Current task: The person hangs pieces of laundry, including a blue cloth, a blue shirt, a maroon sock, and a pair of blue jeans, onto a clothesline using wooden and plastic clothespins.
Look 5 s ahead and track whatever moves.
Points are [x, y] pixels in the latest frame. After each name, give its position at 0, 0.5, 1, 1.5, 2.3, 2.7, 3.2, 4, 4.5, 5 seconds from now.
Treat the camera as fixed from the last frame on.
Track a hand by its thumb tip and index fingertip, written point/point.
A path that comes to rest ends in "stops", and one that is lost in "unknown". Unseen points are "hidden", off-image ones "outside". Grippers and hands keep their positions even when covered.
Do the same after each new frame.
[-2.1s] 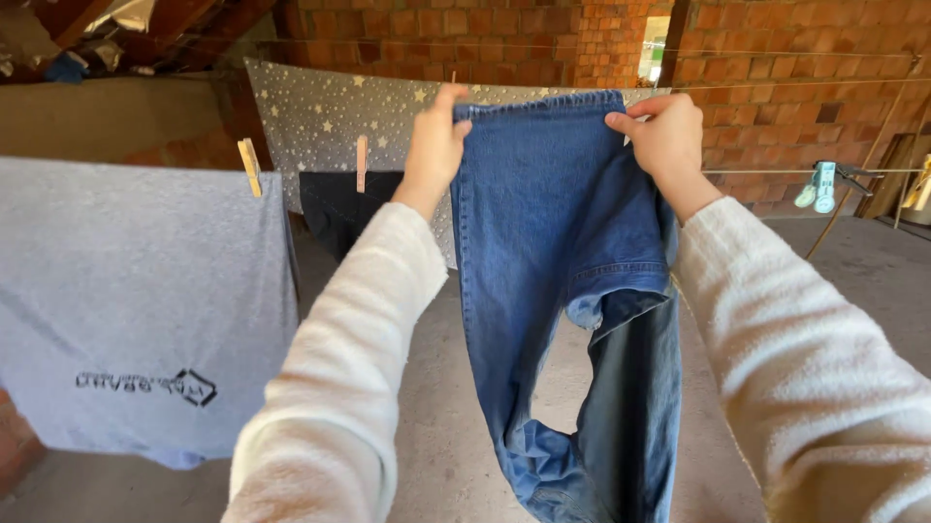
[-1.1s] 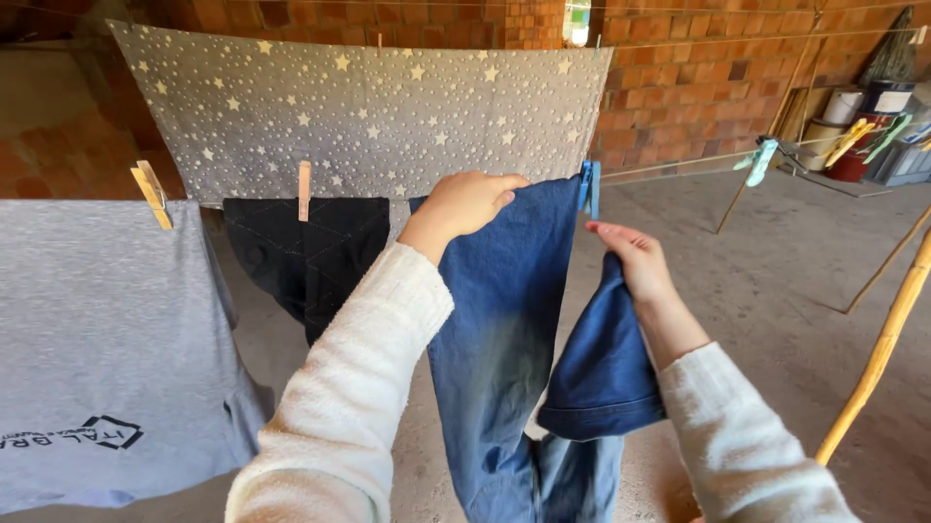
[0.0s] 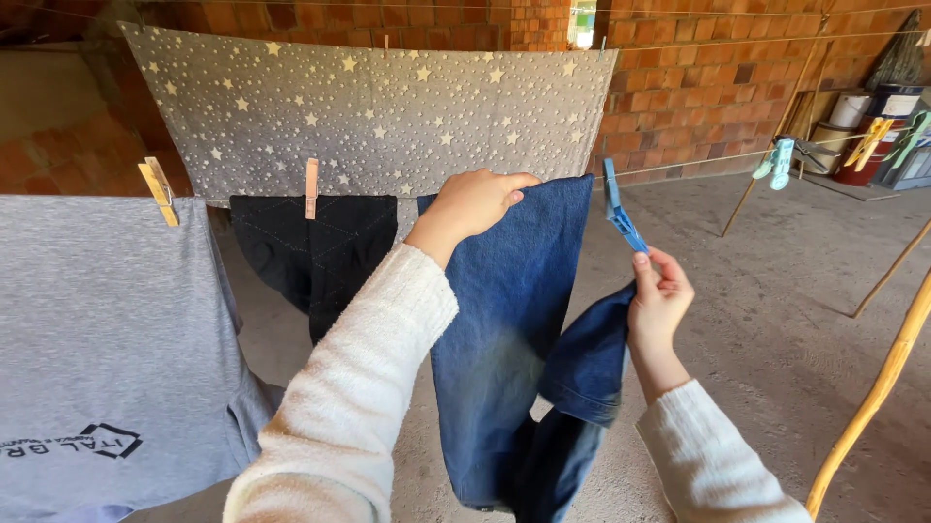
blue jeans: [512, 349] [556, 369] [565, 378] [527, 364] [524, 349] [507, 356] [508, 358] [525, 377] [517, 397] [516, 373]
bright blue clothespin: [627, 230] [593, 180] [559, 184] [552, 204] [568, 193] stops
pale blue clothespin: [611, 183] [611, 183] [611, 183] [611, 183] [611, 183] [611, 183] [637, 194] [541, 205] [440, 220] [451, 201]
left hand: [519, 193]/[536, 187] [523, 197]/[542, 191] [521, 207]/[544, 195] [518, 212]/[536, 204] [514, 202]/[510, 194] [476, 211]/[449, 209] [466, 215]/[450, 220] [446, 212]/[436, 197] [443, 240]/[428, 202] [444, 202]/[430, 181]
right hand: [639, 249]/[643, 242] [629, 184]/[632, 170] [571, 172]/[579, 163] [567, 189]/[565, 178] [614, 204]/[598, 219] [626, 211]/[602, 203] [646, 206]/[620, 192] [580, 189]/[597, 174] [457, 195]/[467, 180] [617, 197]/[627, 176]

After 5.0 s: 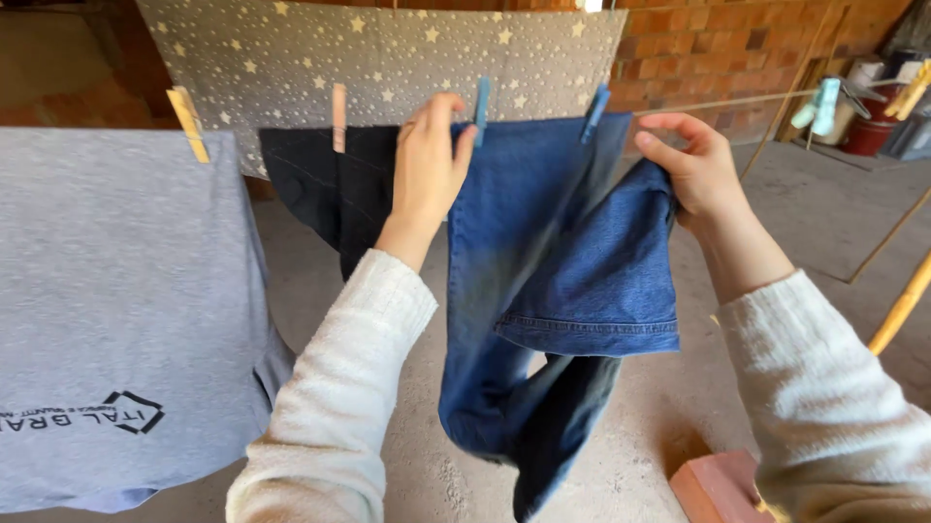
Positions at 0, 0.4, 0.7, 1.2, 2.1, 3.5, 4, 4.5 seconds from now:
blue jeans: [538, 298] [556, 325] [582, 339] [652, 379] [675, 294] [595, 293] [589, 296] [588, 315]
turquoise round-ended clothespin: [825, 106] [825, 106] [825, 106] [825, 106] [825, 106] [825, 106] [763, 151] [752, 165]
left hand: [477, 138]/[465, 117] [596, 260]/[600, 313] [643, 288]/[645, 330] [766, 216]/[736, 176] [683, 134]/[678, 122] [647, 161]/[632, 176] [646, 164]/[632, 176] [622, 170]/[607, 172]
right hand: [634, 137]/[644, 118] [733, 187]/[730, 179] [794, 216]/[789, 210] [792, 298]/[753, 279] [788, 93]/[784, 88] [771, 153]/[750, 183] [761, 156]/[726, 160] [727, 178]/[752, 150]

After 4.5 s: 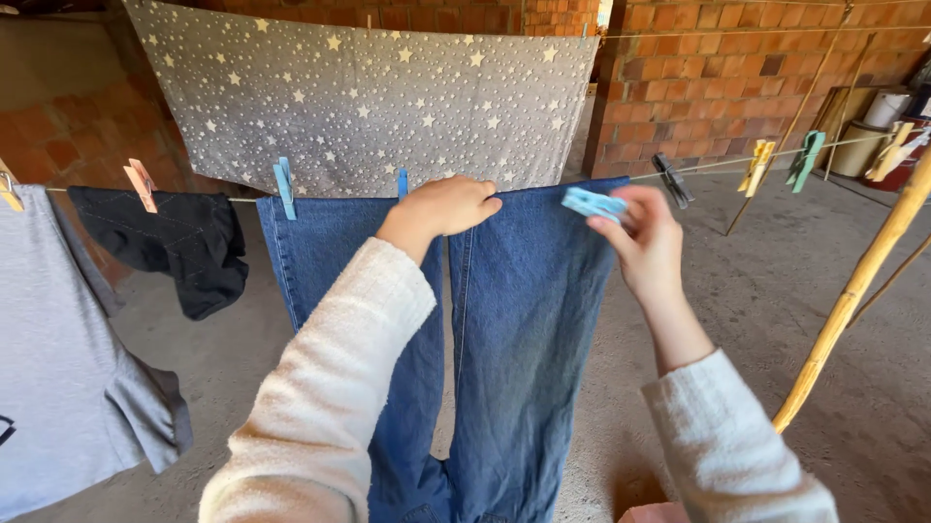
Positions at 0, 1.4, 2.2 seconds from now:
blue jeans: [463, 349] [453, 328] [453, 328]
turquoise round-ended clothespin: [595, 206] [487, 174] [487, 174]
left hand: [495, 201]/[490, 201] [457, 197]/[461, 137] [599, 200]/[605, 167]
right hand: [593, 217]/[624, 188] [518, 186]/[547, 135] [686, 195]/[678, 195]

